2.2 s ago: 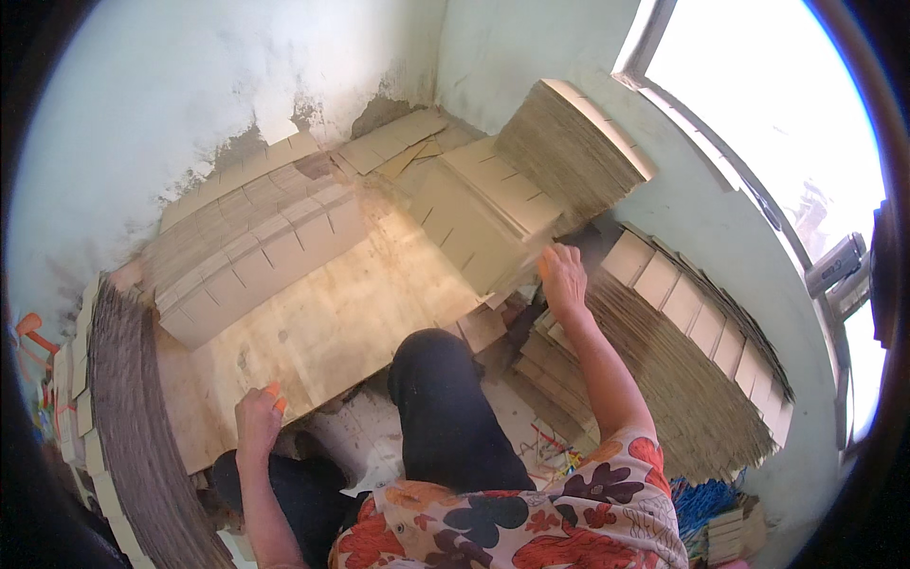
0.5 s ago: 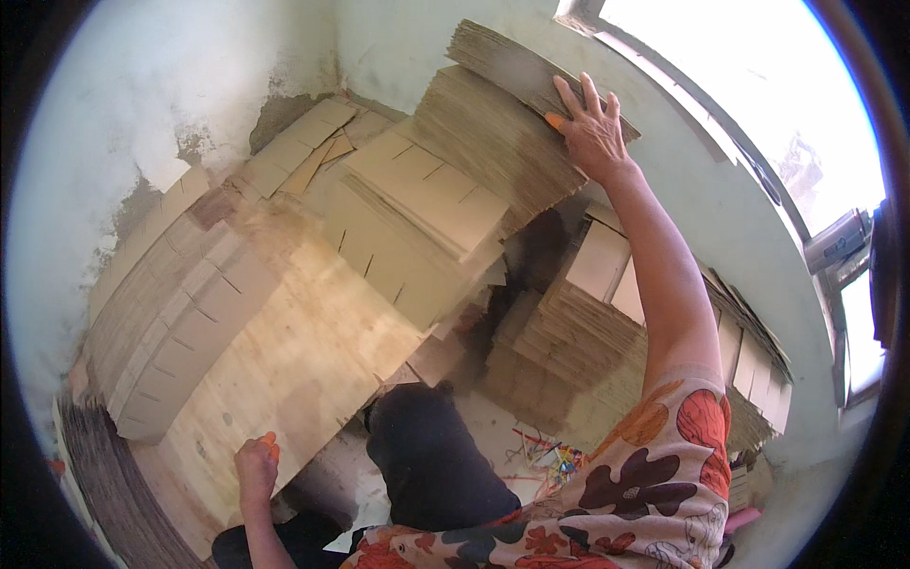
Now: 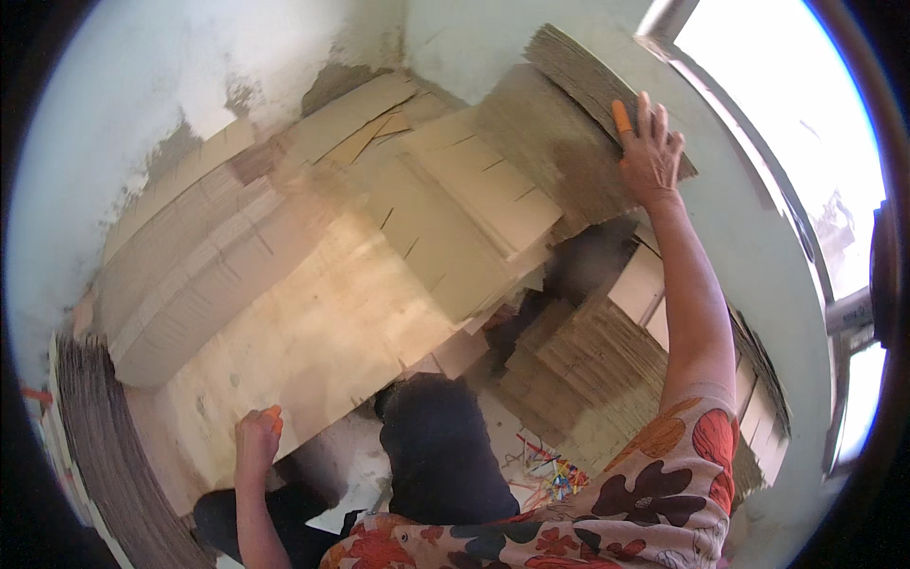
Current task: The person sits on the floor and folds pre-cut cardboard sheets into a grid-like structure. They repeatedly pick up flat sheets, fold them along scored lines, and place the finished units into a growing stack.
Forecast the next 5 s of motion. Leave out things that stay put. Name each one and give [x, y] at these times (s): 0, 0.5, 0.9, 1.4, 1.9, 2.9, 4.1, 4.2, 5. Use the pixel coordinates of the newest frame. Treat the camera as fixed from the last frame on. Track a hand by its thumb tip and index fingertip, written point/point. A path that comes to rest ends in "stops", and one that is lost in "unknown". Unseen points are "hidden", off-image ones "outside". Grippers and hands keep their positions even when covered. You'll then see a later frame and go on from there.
bundle of short slotted cardboard sheets: [603, 97] [547, 65] [413, 226] [415, 233] stops
short slotted cardboard sheet: hidden hidden [391, 248] [394, 253] [367, 199] [266, 201] [267, 212] [268, 213] [284, 217]
long slotted cardboard strip: [227, 296] [227, 296] [227, 296] [227, 296] [217, 308] [223, 325] [238, 343] [244, 361] [296, 359]
left hand: [277, 424]/[276, 412] [285, 422]/[283, 412] [282, 428]/[281, 422] [248, 366]/[241, 352] [249, 260]/[240, 243] [256, 278]/[254, 275] [276, 291]/[284, 284] [280, 296]/[286, 289] [276, 287]/[262, 277]
right hand: [632, 149]/[614, 107] [598, 118]/[567, 61] [431, 275]/[446, 219] [436, 282]/[444, 254] [425, 253]/[441, 229] [320, 261]/[315, 215] [322, 273]/[311, 227] [329, 283]/[313, 234] [347, 302]/[331, 252]

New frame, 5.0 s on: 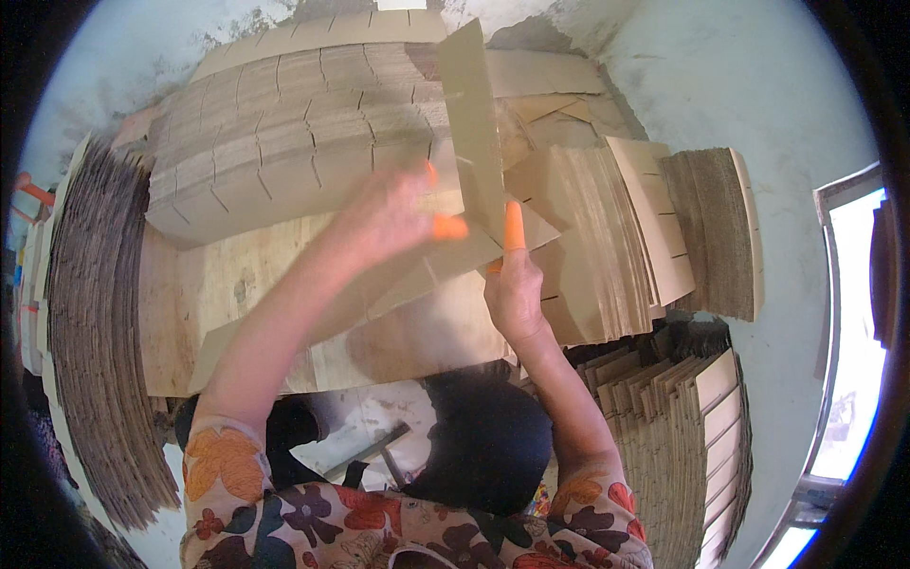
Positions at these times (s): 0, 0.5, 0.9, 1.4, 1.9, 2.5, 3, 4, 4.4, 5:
short slotted cardboard sheet: [475, 142] [472, 137] [473, 164] [465, 183] [473, 179] [475, 189] [481, 191] [492, 291] [483, 338] [483, 338]
long slotted cardboard strip: [384, 289] [394, 296] [395, 298] [389, 329] [393, 335] [395, 339] [396, 343] [375, 348] [363, 350] [363, 350]
long slotted cardboard strip: [299, 196] [301, 199] [335, 231] [373, 262] [379, 269] [382, 274] [383, 282] [360, 292] [335, 287] [335, 287]
long slotted cardboard strip: hidden hidden [290, 194] [290, 191] [298, 195] [300, 195] [301, 201] [321, 243] [312, 232] [312, 232]
short slotted cardboard sheet: hidden hidden hidden hidden hidden hidden hidden hidden [554, 239] [623, 168]
left hand: [437, 214]/[423, 193] [391, 169]/[393, 163] [427, 202]/[435, 194] [401, 155]/[394, 134] [388, 157]/[390, 150] [399, 152]/[405, 144] [402, 158]/[406, 153] [405, 230]/[403, 211] [284, 272]/[276, 225] [302, 340]/[285, 297]
right hand: [493, 266]/[514, 210] [492, 275]/[513, 218] [495, 284]/[501, 231] [496, 307]/[500, 258] [497, 310]/[506, 260] [500, 319]/[508, 271] [504, 327]/[513, 273] [517, 327]/[503, 277] [578, 282]/[608, 253] [624, 263]/[663, 234]

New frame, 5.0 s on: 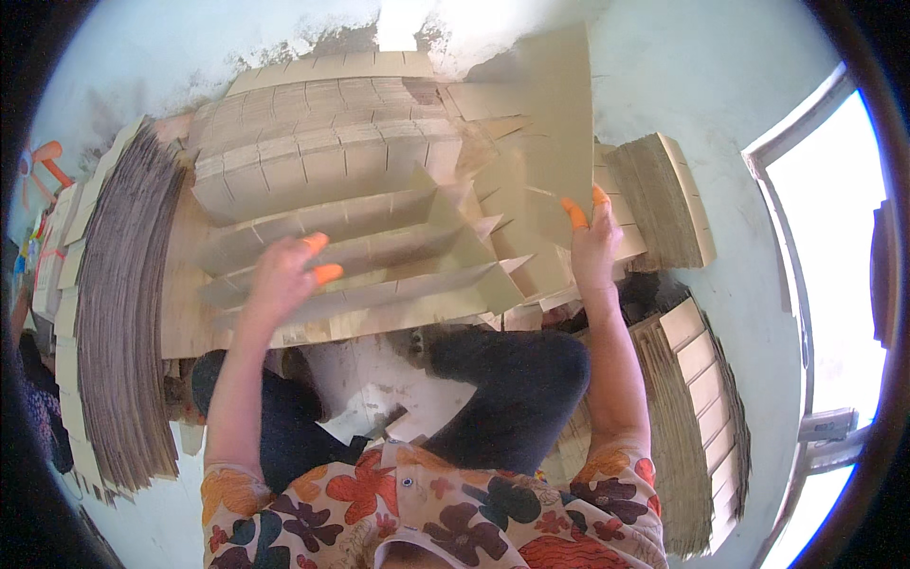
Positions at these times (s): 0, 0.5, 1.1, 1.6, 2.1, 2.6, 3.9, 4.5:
short slotted cardboard sheet: [555, 142] [444, 205] [431, 228] [416, 225] [411, 229] [418, 232] [418, 252] [419, 251]
left hand: [331, 273]/[321, 239] [387, 301]/[393, 288] [383, 290]/[383, 292] [384, 289]/[392, 285] [387, 275]/[387, 268] [342, 208]/[345, 204] [399, 283]/[394, 282] [287, 242]/[289, 231]
right hand: [566, 207]/[590, 182] [486, 250]/[491, 194] [459, 262]/[451, 215] [457, 257]/[441, 222] [459, 282]/[454, 223] [457, 285]/[449, 227] [455, 294]/[452, 257] [544, 244]/[561, 230]

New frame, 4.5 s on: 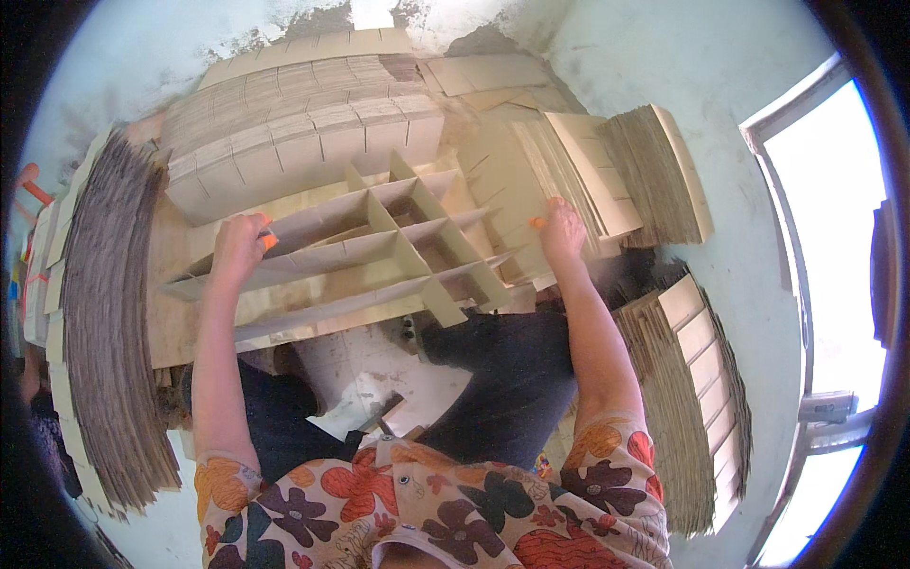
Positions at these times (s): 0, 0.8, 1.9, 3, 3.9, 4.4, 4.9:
short slotted cardboard sheet: [505, 192] [366, 222] [342, 255] stops
short slotted cardboard sheet: hidden hidden hidden [505, 195] [278, 257] [273, 257] [276, 273]
left hand: [264, 237]/[265, 226] [354, 304]/[348, 304] [353, 294]/[358, 291] [299, 282]/[288, 249] [305, 317]/[304, 307] stops
right hand: [533, 221]/[551, 206] [422, 252]/[421, 194] [386, 285]/[363, 242] [537, 222]/[554, 206] [355, 273]/[361, 256] [349, 278]/[341, 240] [347, 285]/[333, 263]

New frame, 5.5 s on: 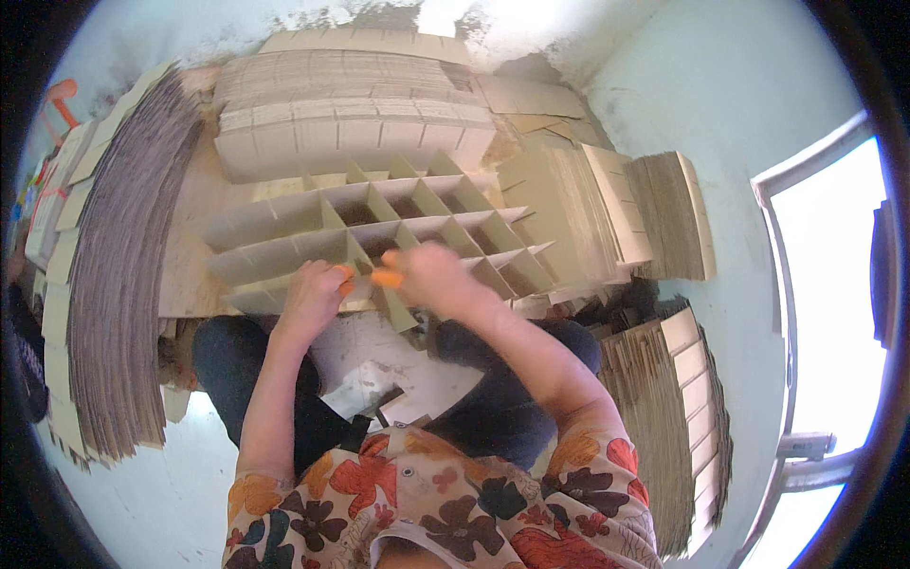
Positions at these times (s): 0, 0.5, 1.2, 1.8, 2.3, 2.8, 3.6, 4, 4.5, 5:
long slotted cardboard strip: [381, 284] [385, 288] [385, 287] [354, 300] [359, 300] [367, 289] [387, 284] [356, 292] stops
short slotted cardboard sheet: hidden [532, 212] [605, 138] [311, 213] [300, 242] [297, 253] stops
short slotted cardboard sheet: hidden hidden hidden hidden hidden hidden [540, 192] [384, 165] [248, 234] [240, 249]
left hand: [348, 289]/[348, 276] [326, 290]/[320, 267] [294, 304]/[287, 277] [291, 300]/[290, 291] [290, 296]/[289, 294] [292, 304]/[289, 277] [274, 308]/[259, 269] [255, 308]/[235, 281] [255, 305]/[248, 294] [254, 302]/[249, 291]
right hand: [410, 270]/[405, 258] [556, 247]/[571, 233] [593, 200]/[602, 196] [351, 258]/[359, 223] [333, 273]/[336, 265] [404, 230]/[397, 218] [579, 231]/[595, 226] [443, 223]/[468, 180] [294, 280]/[297, 239] [278, 310]/[275, 287]

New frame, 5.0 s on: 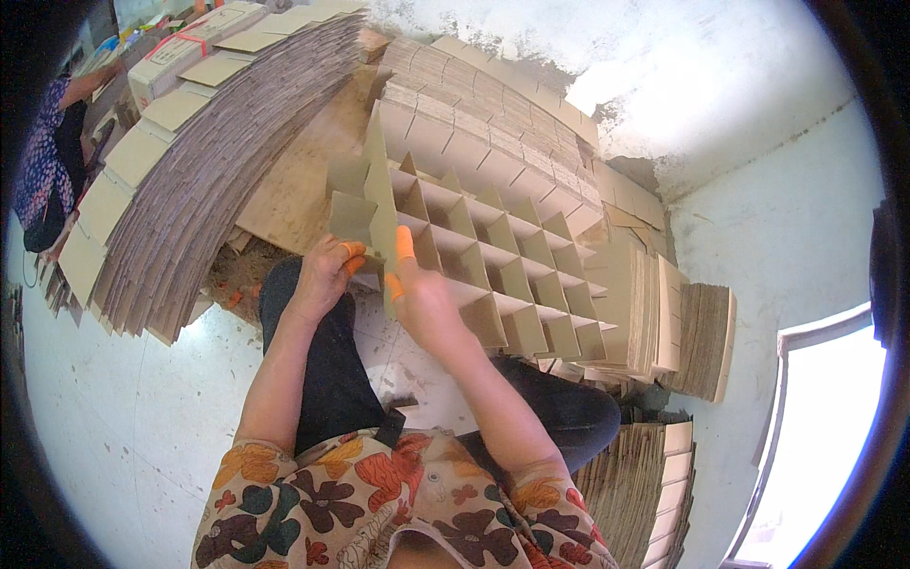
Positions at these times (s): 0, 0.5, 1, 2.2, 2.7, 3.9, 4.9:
long slotted cardboard strip: [462, 302] [461, 303] [463, 298] [440, 227] [173, 104] hidden hidden
short slotted cardboard sheet: [382, 211] [379, 214] [380, 237] hidden hidden hidden hidden
short slotted cardboard sheet: hidden hidden hidden [610, 306] [610, 306] [621, 294] [656, 217]
left hand: [358, 262]/[359, 250] [357, 260]/[360, 250] [354, 270]/[361, 240] [402, 226]/[415, 214] [170, 139]/[174, 107] [402, 224]/[411, 207] [543, 192]/[550, 185]
right hand: [393, 281]/[400, 260] [396, 293]/[403, 249] [422, 258]/[450, 228] [549, 280]/[555, 258] [642, 339]/[656, 326] [630, 331]/[631, 337] [628, 270]/[654, 260]

